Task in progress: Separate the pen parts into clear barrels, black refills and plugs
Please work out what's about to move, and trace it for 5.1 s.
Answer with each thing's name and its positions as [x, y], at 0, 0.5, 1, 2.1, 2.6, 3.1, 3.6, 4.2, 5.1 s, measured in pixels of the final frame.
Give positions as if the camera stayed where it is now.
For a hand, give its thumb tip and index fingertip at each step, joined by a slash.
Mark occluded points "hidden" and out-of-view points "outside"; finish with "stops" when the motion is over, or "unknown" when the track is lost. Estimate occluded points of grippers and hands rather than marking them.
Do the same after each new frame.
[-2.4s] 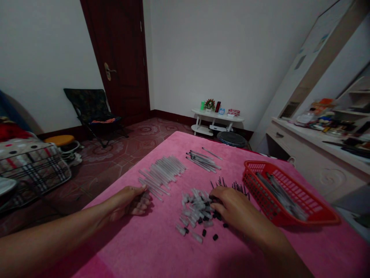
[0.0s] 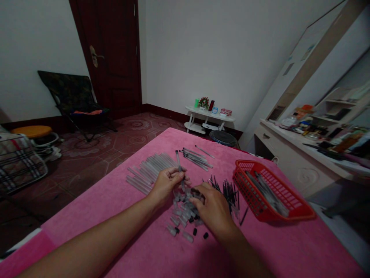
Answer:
clear pen barrel: [180, 168] [194, 184] [195, 187] [193, 186] [193, 187] [193, 187] [192, 185] [194, 187] [188, 180]
left hand: [186, 174]/[186, 171] [182, 190]/[193, 183] [179, 190]/[190, 185] [178, 192]/[190, 186] [177, 192]/[189, 186] [178, 192]/[190, 186] [177, 192]/[190, 185] [179, 192]/[190, 187] [183, 184]/[187, 182]
right hand: [193, 198]/[191, 192] [209, 179]/[214, 194] [207, 190]/[205, 190] [207, 187]/[209, 196] [205, 191]/[206, 189] [208, 191]/[205, 192] [215, 183]/[215, 182] [204, 189]/[207, 192] [244, 186]/[245, 189]

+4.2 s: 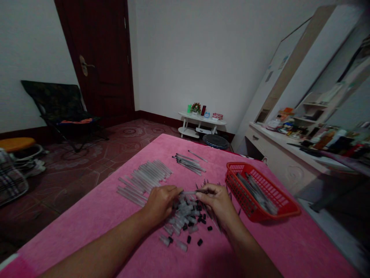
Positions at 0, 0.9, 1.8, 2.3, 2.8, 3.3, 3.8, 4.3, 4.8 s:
clear pen barrel: [186, 192] [180, 185] [162, 168] [165, 163] hidden hidden hidden hidden hidden
clear pen barrel: hidden hidden hidden hidden hidden hidden [193, 169] [193, 172] [185, 174]
left hand: [172, 199]/[183, 193] [175, 191]/[180, 188] [169, 170]/[166, 173] [167, 151]/[165, 152] [176, 152]/[169, 148] [186, 174]/[186, 175] [188, 175]/[188, 180] [184, 170]/[186, 174] [185, 169]/[185, 170]
right hand: [196, 194]/[199, 196] [233, 188]/[234, 190] [217, 191]/[220, 193] [215, 191]/[217, 195] [213, 190]/[215, 194] [214, 183]/[214, 186] [201, 176]/[199, 172] [202, 176]/[201, 177] [208, 178]/[207, 172]

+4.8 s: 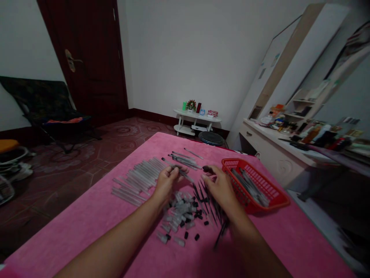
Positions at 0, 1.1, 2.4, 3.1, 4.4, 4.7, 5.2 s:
clear pen barrel: [182, 172] [176, 175] [180, 177] [181, 168] [189, 183] stops
black pen refill: [220, 234] [230, 235] hidden hidden hidden hidden hidden
left hand: [180, 168]/[181, 168] [178, 172]/[179, 171] [183, 176]/[182, 174] [184, 170]/[184, 168] [179, 186]/[188, 183] stops
right hand: [204, 176]/[203, 170] [229, 220]/[234, 233] [188, 183]/[188, 196] [202, 181]/[199, 189] [203, 186]/[203, 188] stops

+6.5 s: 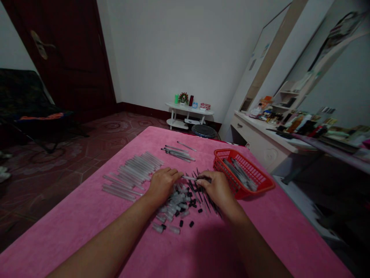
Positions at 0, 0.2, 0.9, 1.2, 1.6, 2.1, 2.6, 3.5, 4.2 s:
clear pen barrel: [185, 177] [184, 176] [183, 172] [182, 171] [181, 170] [181, 171] [185, 175] [182, 171] [182, 171]
black pen refill: hidden hidden hidden hidden hidden hidden [198, 175] [234, 156] [202, 188]
small black pen plug: hidden hidden hidden [211, 181] [194, 218] hidden hidden hidden hidden
right hand: [198, 181]/[195, 181] [200, 179]/[195, 179] [207, 171]/[207, 170] [210, 170]/[206, 171] [201, 168]/[200, 176] [194, 172]/[191, 179] [198, 173]/[198, 175] [238, 156]/[238, 155] [209, 194]/[205, 191]

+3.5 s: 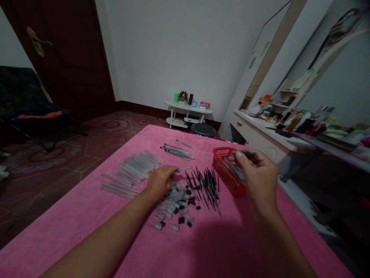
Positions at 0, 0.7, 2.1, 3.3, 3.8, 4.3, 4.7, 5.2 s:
clear pen barrel: hidden hidden [183, 154] [184, 185] [169, 171] [174, 171] stops
black pen refill: [232, 154] [201, 185] hidden hidden hidden hidden hidden hidden
left hand: [170, 176]/[178, 171] [172, 174]/[179, 169] [182, 157]/[180, 155] [183, 183]/[172, 192] [168, 163]/[167, 160] [170, 164]/[168, 163] stops
right hand: [237, 153]/[237, 153] [207, 192]/[203, 188] [201, 186]/[198, 188] [195, 183]/[194, 188] [201, 184]/[199, 181] [186, 178]/[185, 191] [187, 178]/[187, 190] [185, 181]/[185, 181]

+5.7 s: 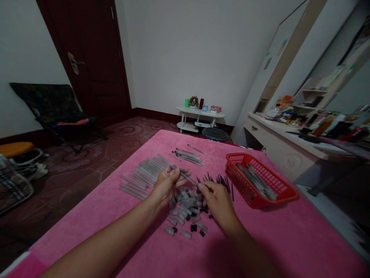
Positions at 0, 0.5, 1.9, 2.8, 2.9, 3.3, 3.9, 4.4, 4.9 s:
clear pen barrel: [185, 176] [184, 176] [180, 156] [170, 147] [170, 145] [175, 154] [171, 157] stops
clear pen with black refill: hidden hidden hidden hidden hidden hidden [194, 161] [201, 187] [196, 191]
left hand: [182, 168]/[180, 169] [182, 169]/[180, 169] [178, 148]/[178, 149] [172, 145]/[173, 146] [173, 148]/[174, 147] [172, 159]/[178, 158] [197, 166]/[195, 165] [198, 189]/[203, 187] [193, 192]/[188, 199]
right hand: [198, 185]/[198, 194] [198, 186]/[197, 191] [209, 188]/[207, 189] [217, 187]/[220, 197] [216, 189]/[220, 198] [216, 195]/[222, 197] [214, 191]/[218, 194] [203, 188]/[205, 197] [201, 194]/[202, 201]

